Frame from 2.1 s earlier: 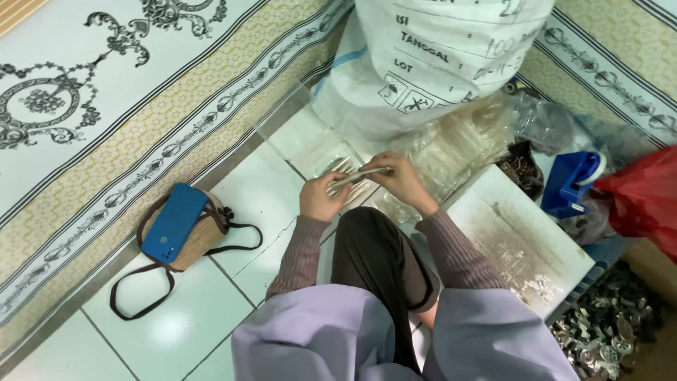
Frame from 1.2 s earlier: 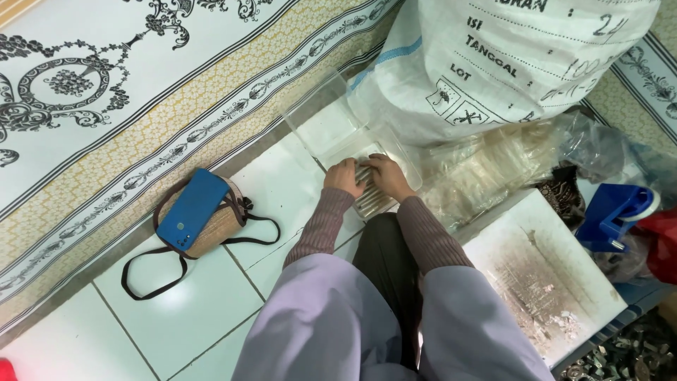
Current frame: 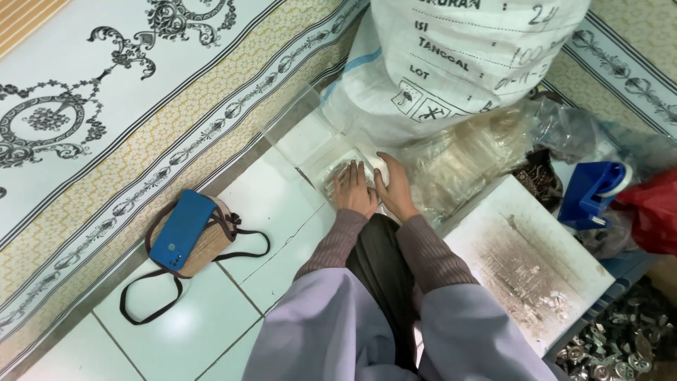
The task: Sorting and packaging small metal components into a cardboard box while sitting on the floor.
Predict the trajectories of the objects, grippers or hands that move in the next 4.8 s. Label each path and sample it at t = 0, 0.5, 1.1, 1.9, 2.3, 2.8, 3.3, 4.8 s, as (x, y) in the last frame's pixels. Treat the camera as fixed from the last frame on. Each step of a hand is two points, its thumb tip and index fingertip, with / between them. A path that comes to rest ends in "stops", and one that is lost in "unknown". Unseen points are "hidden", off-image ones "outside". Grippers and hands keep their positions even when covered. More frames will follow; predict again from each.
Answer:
brown patterned cloth: (540, 178) (540, 178) (535, 174) (602, 286) (653, 365) (639, 377) outside outside
left hand: (368, 189)/(361, 163) (497, 205)/(496, 170) (534, 210)/(541, 195) (595, 283)/(614, 281) (648, 332)/(650, 322) outside outside outside
right hand: (377, 170)/(379, 152) (541, 195)/(547, 182) (541, 194)/(539, 196) outside outside outside outside outside

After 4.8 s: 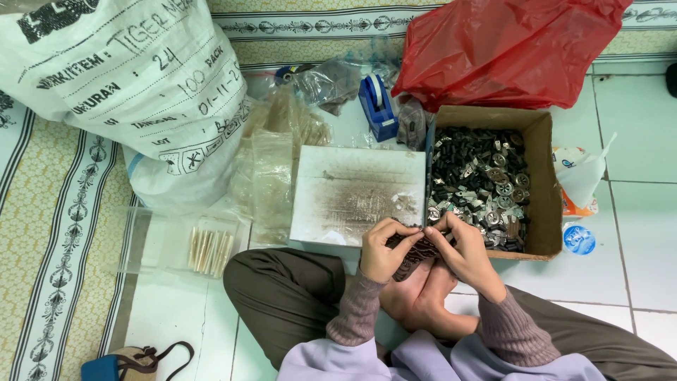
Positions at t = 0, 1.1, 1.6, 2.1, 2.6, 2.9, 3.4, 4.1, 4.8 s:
brown patterned cloth: (416, 252) (419, 241) (422, 243) (411, 246) (419, 232) (424, 242) (405, 232) (420, 236) (417, 232)
left hand: (420, 233)/(417, 230) (438, 245)/(436, 241) (434, 242)/(431, 238) (413, 231)/(408, 221) (431, 253)/(429, 249) (411, 234)/(403, 210) (401, 223)/(390, 226) (413, 230)/(410, 231) (416, 230)/(415, 228)
right hand: (428, 229)/(433, 235) (450, 228)/(448, 244) (437, 226)/(446, 246) (429, 238)/(429, 228) (442, 219)/(444, 217) (452, 226)/(450, 224) (437, 229)/(440, 206) (432, 229)/(439, 240) (432, 234)/(433, 227)

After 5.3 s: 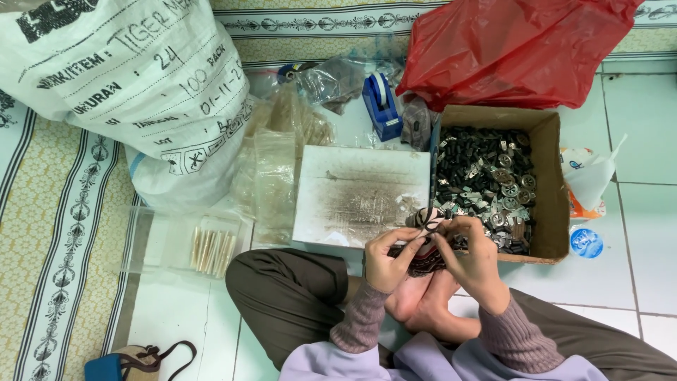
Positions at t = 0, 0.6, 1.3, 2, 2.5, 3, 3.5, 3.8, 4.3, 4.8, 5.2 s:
brown patterned cloth: (424, 239) (418, 243) (419, 237) (424, 222) (425, 226) (430, 232) (423, 244) (423, 241) (422, 246) (415, 254) (420, 259)
left hand: (424, 237)/(420, 235) (419, 236)/(417, 233) (420, 237)/(407, 239) (406, 229)/(410, 224) (405, 225)/(403, 225) (353, 226)/(396, 212) (423, 241)/(421, 236) (416, 235)/(425, 232) (409, 243)/(420, 240) (420, 241)/(417, 236) (419, 236)/(424, 240)
right hand: (436, 234)/(451, 226) (424, 240)/(423, 233) (431, 237)/(442, 241) (451, 225)/(445, 222) (445, 227)/(449, 229) (449, 228)/(453, 226) (432, 237)/(435, 235) (434, 234)/(438, 233) (424, 240)/(429, 241) (429, 233)/(427, 231) (430, 241)/(434, 248)

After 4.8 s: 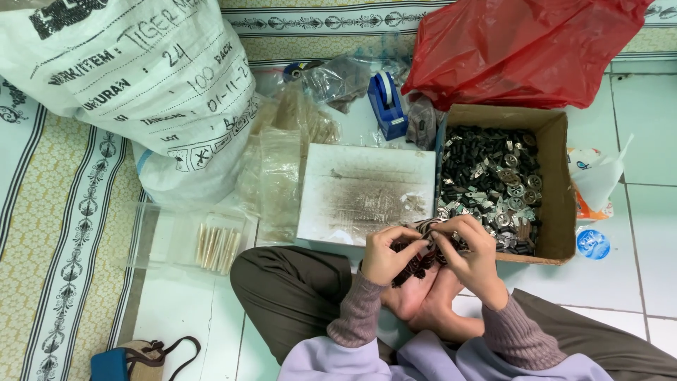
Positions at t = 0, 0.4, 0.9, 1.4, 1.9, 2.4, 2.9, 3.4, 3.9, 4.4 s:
brown patterned cloth: (419, 252) (424, 257) (417, 267) (416, 247) (420, 254) (422, 238) (412, 221) (414, 224) (416, 245) (418, 249)
left hand: (424, 239)/(422, 234) (423, 234)/(428, 238) (425, 246)/(424, 243) (423, 241)/(415, 244) (420, 239)/(417, 234) (417, 231)/(413, 229) (409, 229)/(406, 227) (420, 234)/(413, 224) (415, 233)/(414, 231) (422, 240)/(419, 231)
right hand: (433, 231)/(431, 229) (434, 239)/(438, 247) (435, 240)/(439, 253) (433, 240)/(431, 226) (431, 242)/(434, 238) (443, 225)/(432, 218) (475, 210)/(447, 197) (460, 225)/(438, 209) (468, 221)/(434, 212) (475, 216)/(438, 214)

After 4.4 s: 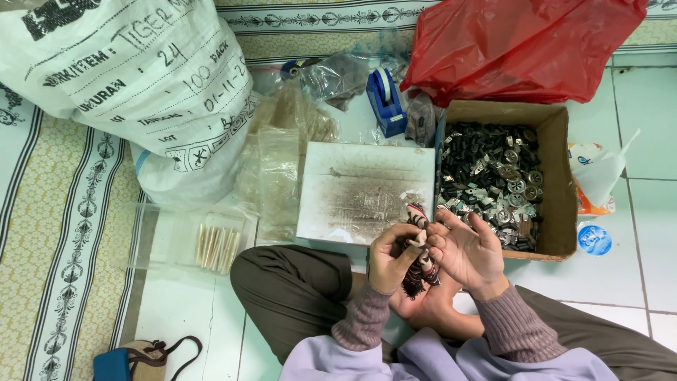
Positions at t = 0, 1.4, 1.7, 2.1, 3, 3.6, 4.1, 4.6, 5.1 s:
brown patterned cloth: (419, 250) (404, 233) (411, 241) (418, 244) (406, 220) (414, 214) (394, 226) (408, 229) (408, 222)
left hand: (422, 242)/(419, 232) (412, 229)/(412, 230) (419, 236)/(418, 231) (402, 231)/(416, 219) (414, 234)/(423, 223) (423, 233)/(431, 217) (382, 220)/(371, 197) (407, 230)/(403, 207) (416, 233)/(418, 212)
right hand: (476, 216)/(438, 214) (411, 289)/(420, 225) (507, 258)/(468, 195) (539, 225)/(467, 191) (427, 297)/(437, 232) (425, 265)/(447, 211) (517, 207)/(475, 184) (482, 210)/(452, 194) (426, 239)/(433, 212)

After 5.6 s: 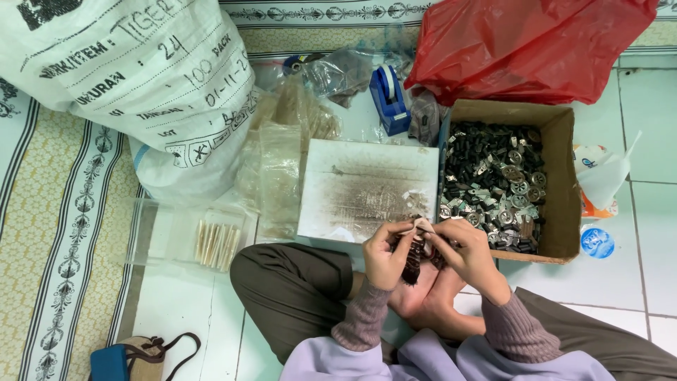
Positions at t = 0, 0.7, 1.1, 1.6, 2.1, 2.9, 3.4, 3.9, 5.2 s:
brown patterned cloth: (416, 243) (387, 221) (379, 210) (351, 82) (347, 108) stops
left hand: (414, 229)/(413, 226) (363, 219)/(358, 222) (355, 214)/(357, 212) (332, 137)/(336, 124) (366, 156)/(367, 142) (468, 227)/(465, 200) (469, 228)/(467, 215) (473, 230)/(469, 220) (466, 224)/(467, 220)
right hand: (428, 235)/(425, 233) (404, 245)/(406, 207) (389, 215)/(376, 200) (355, 116)/(346, 89) (389, 142)/(387, 132) (481, 230)/(507, 201) (483, 231)/(502, 203) (477, 234)/(489, 218) (489, 226)/(493, 213)

